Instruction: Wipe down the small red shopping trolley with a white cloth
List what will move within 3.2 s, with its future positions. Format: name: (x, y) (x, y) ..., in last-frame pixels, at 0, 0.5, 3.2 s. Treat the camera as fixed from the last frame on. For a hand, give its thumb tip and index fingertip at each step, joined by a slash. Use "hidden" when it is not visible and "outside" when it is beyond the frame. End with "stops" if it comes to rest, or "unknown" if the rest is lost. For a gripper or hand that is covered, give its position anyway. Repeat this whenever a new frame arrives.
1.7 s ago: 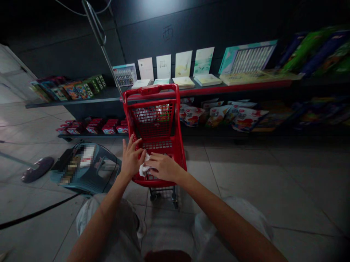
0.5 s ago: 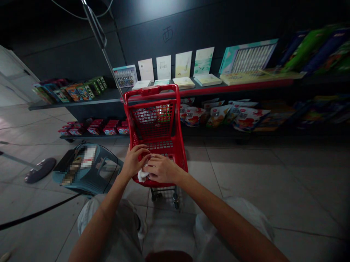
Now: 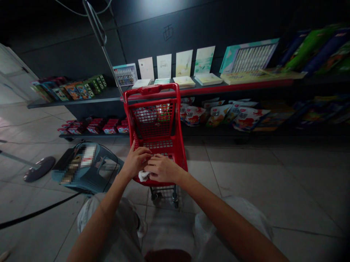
left hand: (148, 160)/(152, 159) (148, 161)/(152, 160) (140, 154)/(147, 153)

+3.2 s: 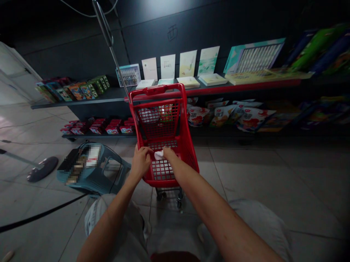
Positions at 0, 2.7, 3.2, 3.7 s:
white cloth: hidden (157, 158) (155, 165) (153, 174)

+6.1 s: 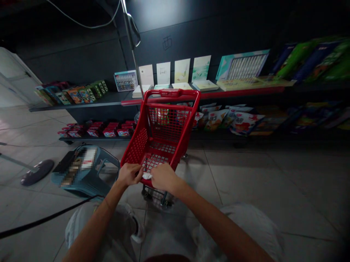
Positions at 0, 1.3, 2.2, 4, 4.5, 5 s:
small red shopping trolley: (160, 138) (182, 138) (186, 132) stops
white cloth: hidden (189, 136) (159, 136) (162, 146) (162, 146) (159, 148)
left hand: (142, 169)/(138, 176) (134, 144)/(139, 145) (156, 156)/(153, 143) (142, 136)/(140, 133) (157, 141)/(158, 139) (154, 141)/(151, 137)

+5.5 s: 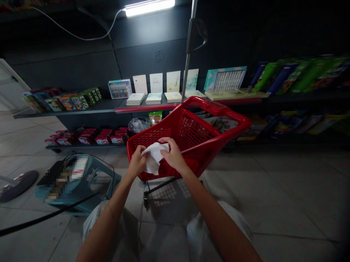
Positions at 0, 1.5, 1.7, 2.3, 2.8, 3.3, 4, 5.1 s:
small red shopping trolley: (179, 140) (179, 141) (178, 141) (177, 140) (176, 140) (174, 137) (168, 138) (171, 138)
white cloth: (154, 156) (162, 156) (192, 144) (156, 155) (192, 141) (185, 143) (194, 135) (149, 156)
left hand: (149, 152)/(147, 152) (143, 161)/(145, 160) (141, 159)/(143, 159) (141, 155)/(141, 156) (139, 154)/(139, 155) (140, 154)/(141, 155) (137, 152)/(138, 154) (139, 161)/(140, 156)
right hand: (163, 151)/(160, 142) (174, 158)/(171, 156) (197, 147)/(191, 143) (152, 162)/(150, 155) (192, 149)/(186, 145) (168, 148)/(169, 150) (191, 135)/(190, 135) (153, 155)/(148, 154)

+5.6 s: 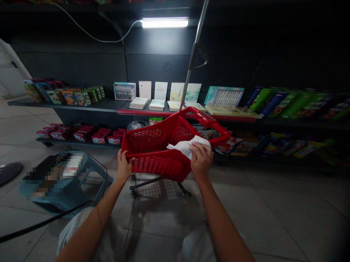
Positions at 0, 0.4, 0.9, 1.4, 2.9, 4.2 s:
white cloth: (189, 146) (181, 151) (162, 153) (141, 159) hidden (155, 168)
right hand: (193, 149)/(189, 146) (185, 154)/(183, 151) (165, 159)/(163, 156) (144, 164)/(140, 161) unknown

